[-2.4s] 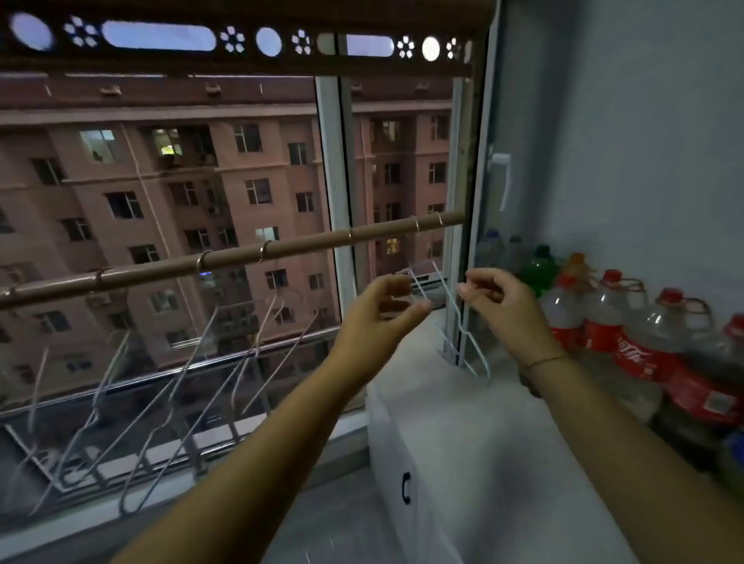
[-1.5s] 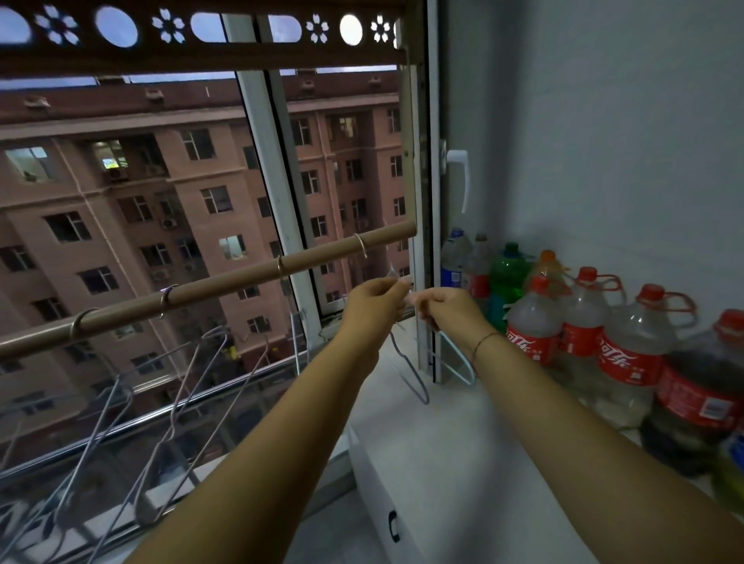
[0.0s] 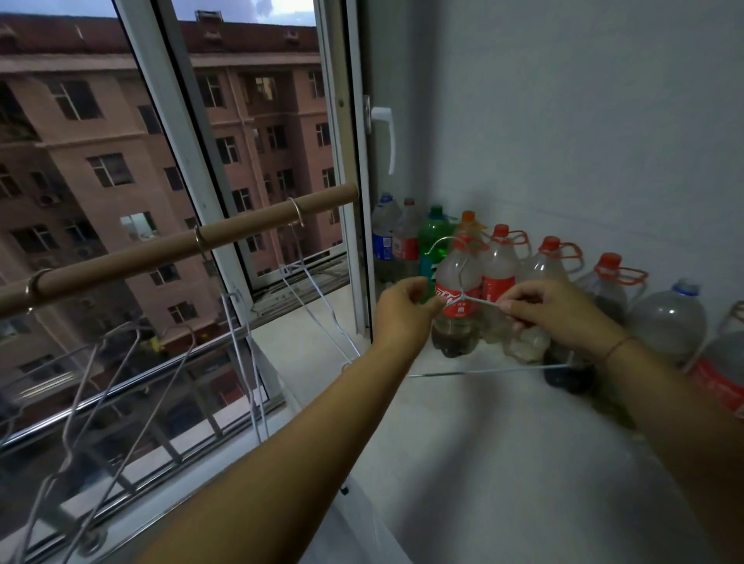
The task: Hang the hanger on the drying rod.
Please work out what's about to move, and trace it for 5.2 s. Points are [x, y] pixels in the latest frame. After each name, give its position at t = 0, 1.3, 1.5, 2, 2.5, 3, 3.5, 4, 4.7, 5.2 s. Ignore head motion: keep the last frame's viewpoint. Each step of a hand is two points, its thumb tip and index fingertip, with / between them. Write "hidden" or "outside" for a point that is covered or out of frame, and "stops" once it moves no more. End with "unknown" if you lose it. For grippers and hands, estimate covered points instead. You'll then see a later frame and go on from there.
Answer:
light blue wire hanger: [471, 337] [374, 286] [370, 287] [360, 269] [337, 315] stops
white wire hanger: [320, 302] [320, 302] [320, 302] [320, 302] [297, 316] [303, 318] [327, 374] [331, 360] [337, 307] [318, 298]
left hand: [442, 297]/[431, 282] [370, 240]/[370, 243] [366, 244]/[367, 249] [307, 235]/[309, 231] [296, 274]/[306, 276] [300, 282]/[309, 283] [305, 354]/[319, 355] [307, 312]/[299, 314] [335, 271]/[347, 277] [313, 273]/[323, 275]
right hand: [499, 304]/[492, 304] [417, 300]/[405, 299] [415, 301]/[404, 298] [391, 292]/[392, 274] [302, 324]/[290, 326] [319, 307]/[306, 309] [351, 342]/[343, 324] [380, 336]/[369, 343] [361, 306]/[348, 308] [337, 296]/[324, 291]

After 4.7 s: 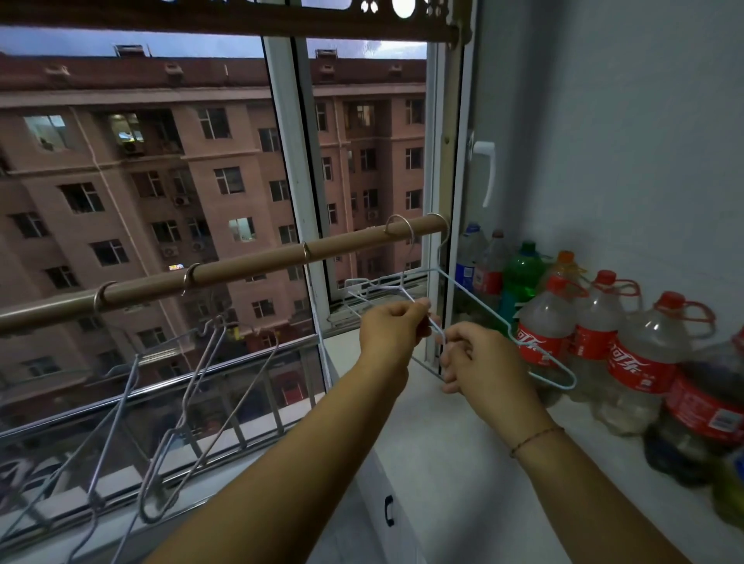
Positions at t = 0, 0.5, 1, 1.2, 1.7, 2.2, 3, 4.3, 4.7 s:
white wire hanger: [418, 335] [402, 323] [387, 309] [407, 320] stops
pink wire hanger: [215, 401] [215, 401] [215, 401] [215, 401] [200, 411] [232, 360] [241, 362] [262, 426] [293, 414]
left hand: [422, 300]/[433, 307] [400, 298]/[410, 302] [384, 315]/[385, 312] [299, 315]/[299, 296] [179, 350]/[197, 344] [213, 322]/[222, 323] [229, 316]/[235, 321] [213, 403]/[228, 401] [267, 379]/[278, 392]
right hand: [444, 338]/[430, 338] [420, 324]/[407, 317] [402, 326]/[402, 311] [341, 334]/[335, 318] [173, 407]/[172, 407] [202, 372]/[198, 353] [231, 370]/[221, 362] [305, 409]/[304, 419] [322, 427]/[300, 437]

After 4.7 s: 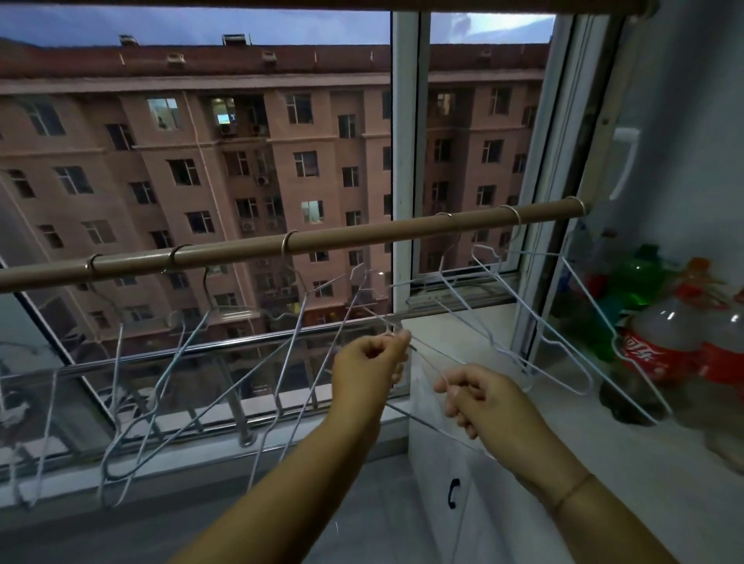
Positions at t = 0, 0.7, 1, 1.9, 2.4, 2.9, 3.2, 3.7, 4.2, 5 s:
pink wire hanger: [413, 372] [423, 316] [396, 310] [351, 338] stops
pale blue wire hanger: [192, 390] [192, 390] [192, 390] [192, 390] [192, 390] [118, 379] [160, 363] [208, 372] [221, 426] [245, 414]
left hand: [404, 334]/[407, 349] [419, 284]/[429, 294] [394, 272]/[402, 281] [295, 287]/[317, 299] [142, 326]/[156, 323] [201, 323]/[206, 328] [216, 308]/[214, 312] [230, 342]/[234, 341] [184, 405]/[203, 413] [226, 394]/[240, 408]
right hand: [450, 385]/[432, 390] [448, 328]/[433, 322] [410, 316]/[398, 309] [342, 342]/[340, 311] [136, 387]/[171, 345] [145, 377]/[159, 362] [174, 366]/[180, 352] [233, 377]/[233, 368] [247, 416]/[260, 387] [235, 434]/[211, 431]

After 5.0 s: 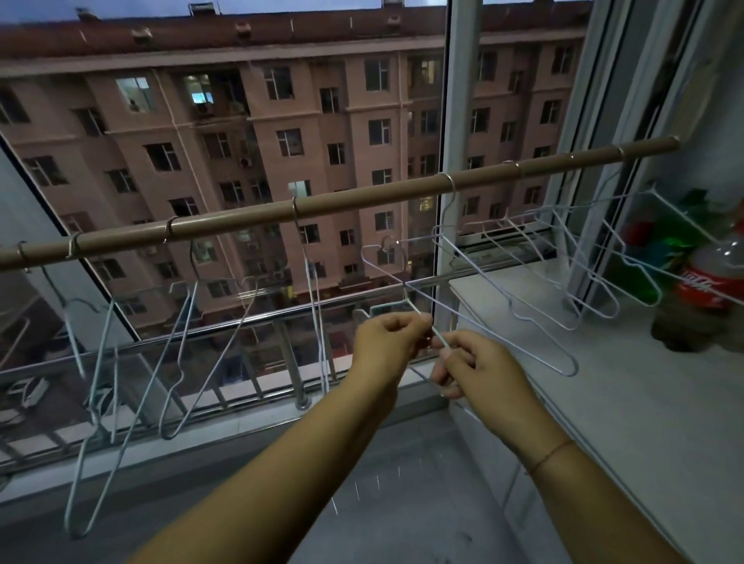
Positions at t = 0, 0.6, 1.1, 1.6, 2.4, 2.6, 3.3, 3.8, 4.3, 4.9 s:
pale blue wire hanger: [424, 337] [404, 281] [392, 290] [404, 304] stops
lavender wire hanger: [203, 349] [203, 349] [203, 349] [203, 349] [203, 355] [197, 358] [229, 367] [256, 356] [239, 345] [184, 342]
left hand: [424, 316]/[434, 327] [397, 234]/[404, 244] [369, 255]/[379, 255] [161, 292]/[164, 281] [211, 309]/[219, 310] [209, 332]/[216, 335] [211, 339]/[215, 338] [257, 316]/[269, 330] [238, 297]/[255, 307] [71, 306]/[88, 296]
right hand: [442, 345]/[424, 343] [416, 265]/[401, 277] [411, 293]/[403, 280] [211, 351]/[214, 331] [219, 318]/[218, 335] [248, 319]/[253, 300] [287, 341]/[284, 355] [274, 352]/[258, 358] [256, 335]/[241, 335] [161, 339]/[151, 318]

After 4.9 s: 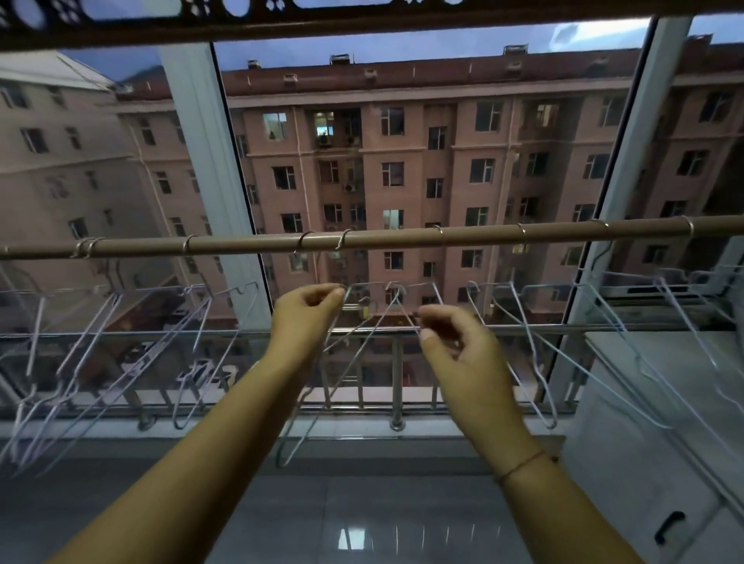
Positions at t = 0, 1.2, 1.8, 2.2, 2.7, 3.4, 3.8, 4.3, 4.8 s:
teal wire hanger: [337, 366] [340, 413] [368, 423] [395, 426] [419, 409] [408, 372] [399, 355] stops
pale green wire hanger: [305, 343] [305, 343] [305, 343] [305, 343] [305, 343] [305, 343] [305, 343] [320, 345] [311, 359]
left hand: [340, 287]/[342, 282] [365, 378]/[373, 379] [350, 395]/[359, 397] [392, 403]/[394, 414] [407, 332]/[413, 339] [385, 296]/[394, 301] [292, 269]/[304, 268] [305, 300]/[312, 301] [305, 316]/[309, 317]
right hand: [423, 328]/[415, 308] [387, 365]/[387, 350] [401, 404]/[403, 417] [409, 423]/[397, 427] [409, 361]/[389, 357] [395, 316]/[381, 315] [366, 308]/[373, 279] [288, 350]/[278, 340] [315, 328]/[309, 331]

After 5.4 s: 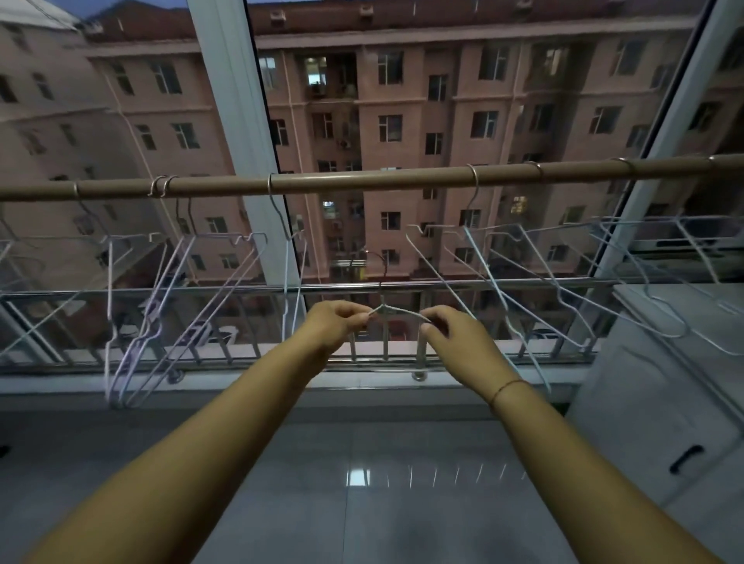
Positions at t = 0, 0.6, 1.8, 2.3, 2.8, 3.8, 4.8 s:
pale green wire hanger: [386, 337] [414, 291] [382, 290] stops
purple wire hanger: [186, 314] [186, 314] [186, 314] [186, 314] [200, 308] [238, 378] [262, 374]
left hand: [366, 314]/[376, 314] [404, 250]/[416, 258] [260, 241]/[269, 238] [128, 243]/[148, 230] [155, 255]/[174, 245] [228, 322]/[243, 316] [248, 343]/[248, 352]
right hand: [424, 320]/[417, 310] [432, 289]/[410, 278] [315, 289]/[311, 256] [157, 299]/[165, 296] [159, 296]/[162, 302] [233, 318]/[230, 305] [251, 364]/[237, 373]

